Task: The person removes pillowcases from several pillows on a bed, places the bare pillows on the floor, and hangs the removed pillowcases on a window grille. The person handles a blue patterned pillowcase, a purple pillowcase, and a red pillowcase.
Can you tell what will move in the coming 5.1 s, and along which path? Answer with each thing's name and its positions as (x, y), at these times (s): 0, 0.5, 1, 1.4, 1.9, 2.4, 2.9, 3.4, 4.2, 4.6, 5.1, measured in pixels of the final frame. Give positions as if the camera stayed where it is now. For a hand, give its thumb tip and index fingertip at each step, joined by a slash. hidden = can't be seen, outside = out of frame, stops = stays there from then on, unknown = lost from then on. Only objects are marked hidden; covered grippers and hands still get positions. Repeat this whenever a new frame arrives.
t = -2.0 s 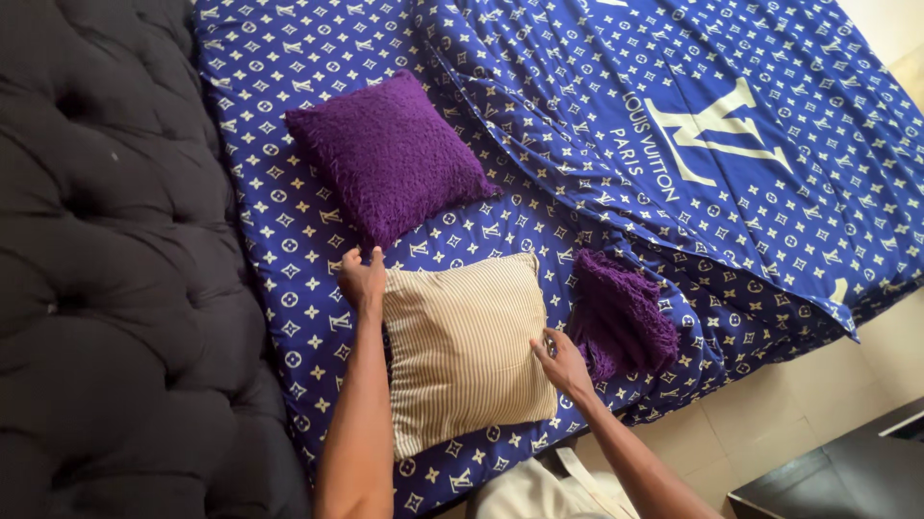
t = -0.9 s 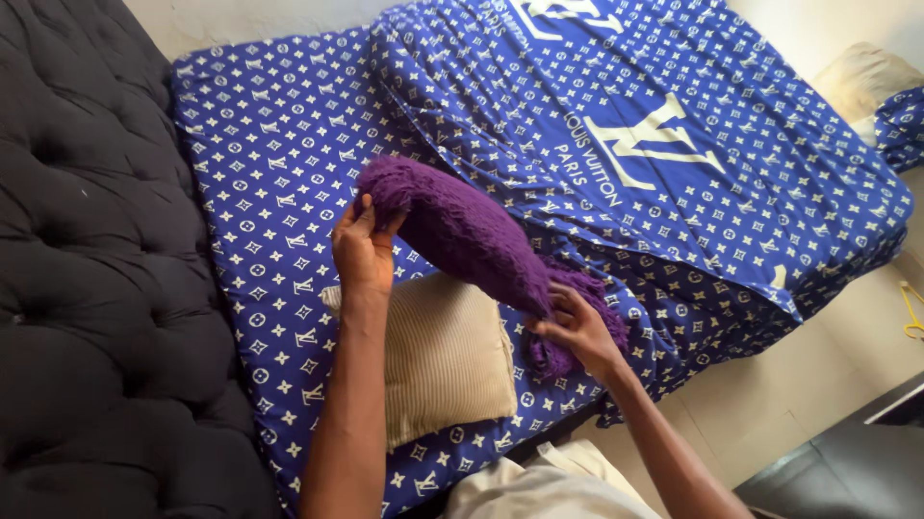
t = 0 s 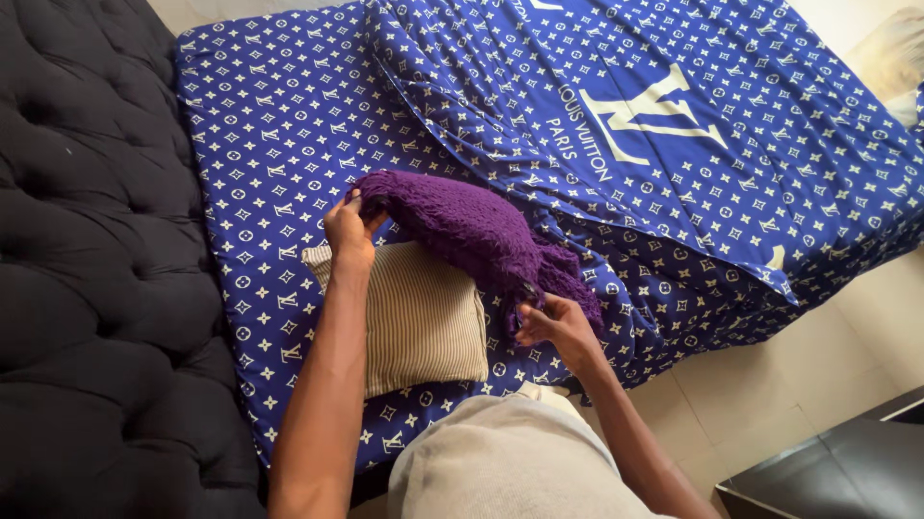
fuzzy purple pillowcase: (450, 228) (433, 227) (431, 228) (448, 229) (434, 231) (433, 233) (475, 238) (487, 258) (473, 235) (462, 229) (502, 235)
red pillow: hidden hidden hidden hidden hidden hidden hidden hidden (485, 282) (479, 283) (472, 242)
left hand: (357, 191)/(367, 183) (364, 205)/(344, 197) (518, 284)/(511, 284) (471, 255)/(469, 254) (539, 290)/(528, 277) (506, 274)/(502, 281) (365, 236)/(369, 242) (379, 227)/(380, 228) (425, 253)/(430, 267) (450, 259)/(433, 270) (478, 236)/(474, 236)
right hand: (529, 307)/(523, 308) (538, 284)/(525, 296) (530, 283)/(521, 298) (559, 281)/(548, 291) (542, 286)/(534, 292) (537, 281)/(531, 290) (612, 278)/(598, 288) (571, 257)/(608, 235) (491, 220)/(497, 216) (490, 223)/(500, 227) (509, 205)/(512, 196)

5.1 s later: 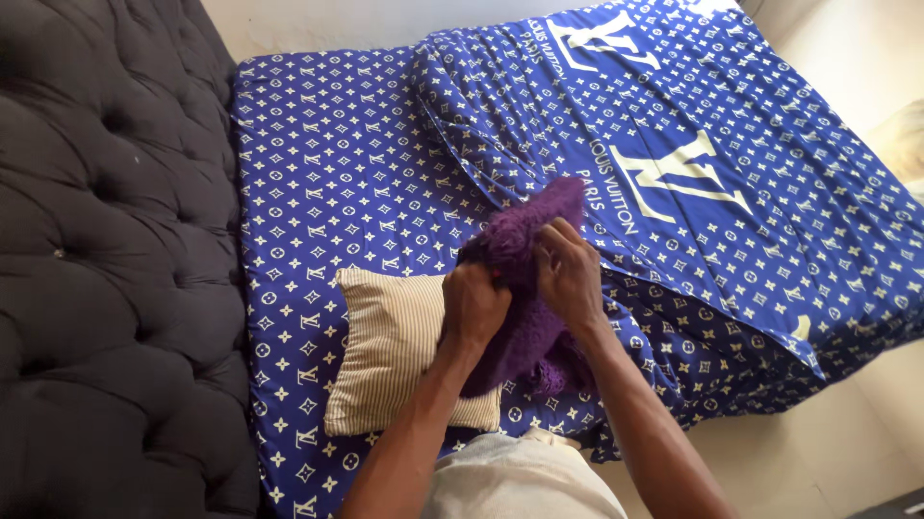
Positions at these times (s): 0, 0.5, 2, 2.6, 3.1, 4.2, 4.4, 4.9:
fuzzy purple pillowcase: (523, 274) (540, 329) (493, 265) (508, 264) (552, 287) (535, 287) (553, 307) (557, 321)
red pillow: (495, 277) (519, 301) (445, 281) (452, 264) (487, 279) (520, 352) (512, 339) (498, 332)
left hand: (501, 272)/(497, 271) (488, 305)/(497, 284) (389, 236)/(383, 259) (514, 300)/(522, 294) (471, 249)/(477, 239) (499, 278)/(469, 288) (502, 262)/(488, 270) (510, 281)/(519, 255)
right hand: (533, 245)/(537, 238) (580, 252)/(585, 256) (534, 327)/(530, 316) (539, 315)/(543, 297) (558, 322)/(568, 334) (549, 296)/(548, 293) (548, 286)/(555, 290) (580, 246)/(587, 238)

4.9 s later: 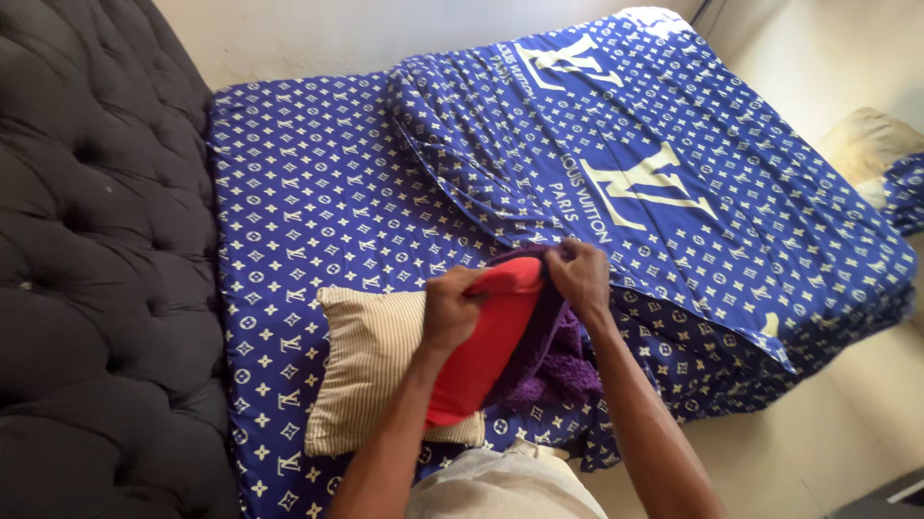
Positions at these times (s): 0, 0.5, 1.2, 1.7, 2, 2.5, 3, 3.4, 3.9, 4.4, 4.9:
fuzzy purple pillowcase: (540, 329) (576, 289) (608, 303) (571, 311) (570, 316) (549, 316) (549, 316) (549, 316) (549, 316) (549, 316) hidden
red pillow: (481, 339) (384, 285) (379, 265) (401, 269) (408, 263) (398, 258) (411, 265) (462, 292) (749, 376) outside outside
left hand: (488, 290)/(495, 264) (304, 297)/(293, 278) (270, 273)/(270, 257) (340, 300)/(336, 307) (399, 305)/(379, 299) (331, 284)/(284, 302) (347, 277)/(345, 264) (383, 314)/(396, 292) (606, 386)/(615, 361) (866, 462)/(859, 455) outside
right hand: (553, 254)/(560, 246) (637, 281)/(645, 292) (645, 288)/(638, 288) (621, 303)/(613, 292) (626, 307)/(618, 292) (534, 304)/(549, 303) (514, 294)/(500, 301) (547, 330)/(532, 317) (824, 473)/(848, 437) outside outside

